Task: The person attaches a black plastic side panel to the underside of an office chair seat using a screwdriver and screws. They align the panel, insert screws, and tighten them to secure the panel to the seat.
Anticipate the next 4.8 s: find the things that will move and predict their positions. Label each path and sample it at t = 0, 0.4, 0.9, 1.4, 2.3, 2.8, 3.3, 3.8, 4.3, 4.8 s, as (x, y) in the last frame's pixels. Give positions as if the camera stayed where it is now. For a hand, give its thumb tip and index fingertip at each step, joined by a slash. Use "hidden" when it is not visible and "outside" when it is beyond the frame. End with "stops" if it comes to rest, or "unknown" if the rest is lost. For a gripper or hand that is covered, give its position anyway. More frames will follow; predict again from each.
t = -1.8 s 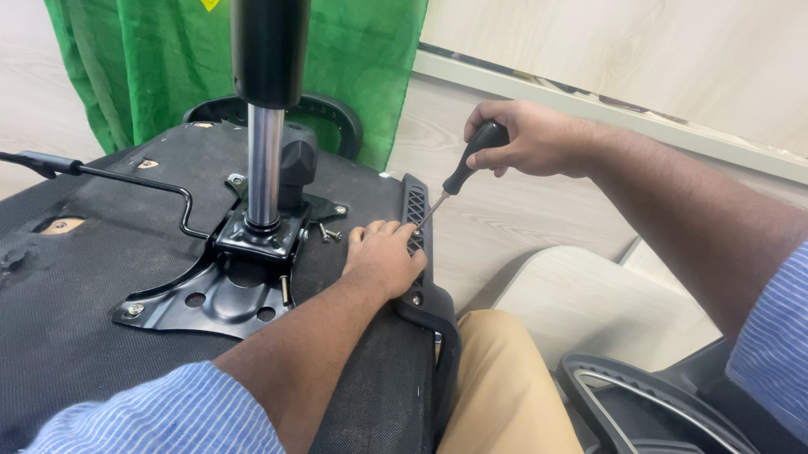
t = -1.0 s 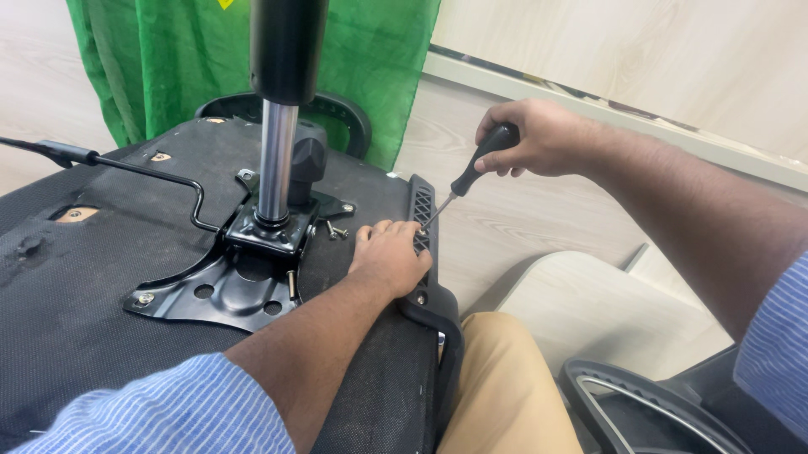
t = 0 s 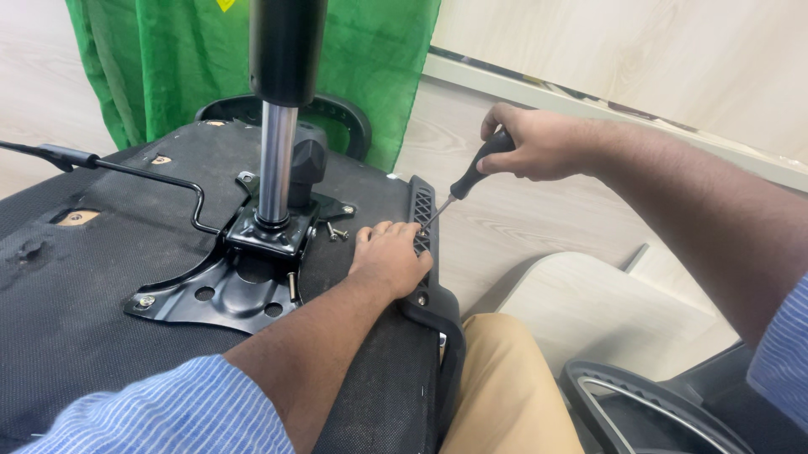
right hand: (480, 164)/(493, 147) (469, 167)/(480, 146) (468, 168)/(483, 152) (463, 153)/(486, 150) (475, 175)/(475, 153) (476, 174)/(479, 151) (472, 167)/(493, 158) (463, 155)/(482, 147) (473, 166)/(483, 155) (474, 176)/(487, 150)

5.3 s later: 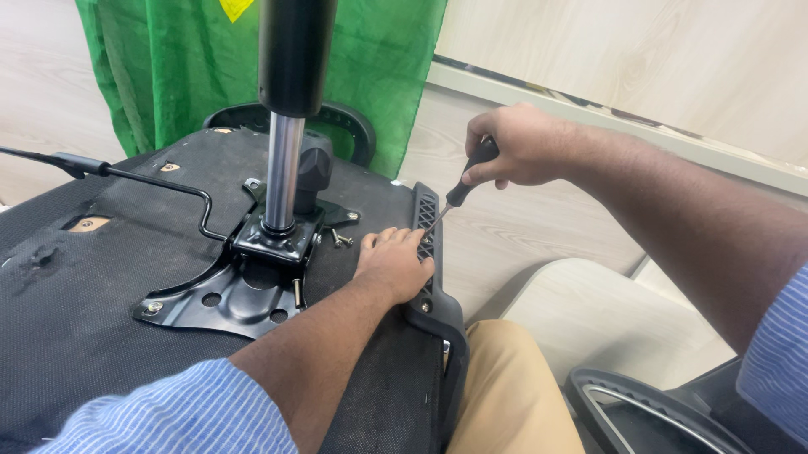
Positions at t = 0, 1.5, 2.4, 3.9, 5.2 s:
right hand: (473, 178)/(484, 161) (466, 164)/(484, 161) (466, 162)/(478, 153) (472, 154)/(479, 150) (481, 183)/(486, 155)

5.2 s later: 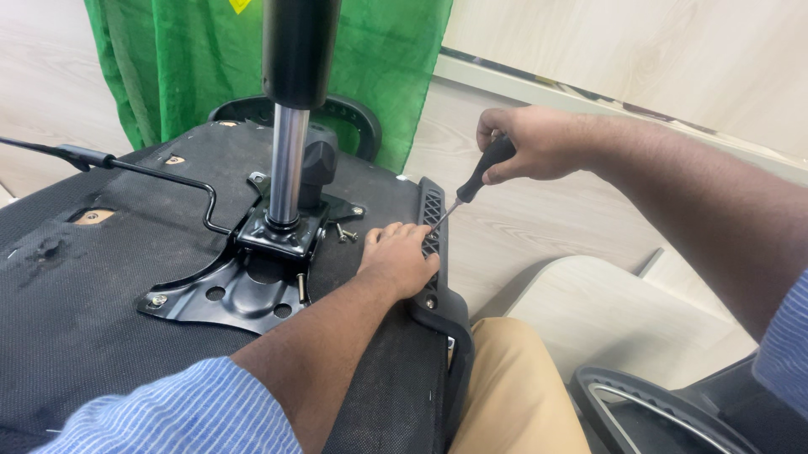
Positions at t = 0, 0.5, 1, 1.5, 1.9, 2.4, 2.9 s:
right hand: (489, 180)/(494, 152) (484, 169)/(488, 157) (480, 171)/(498, 152) (480, 160)/(503, 162) (480, 164)/(496, 160) (479, 175)/(488, 146) (483, 175)/(488, 149)

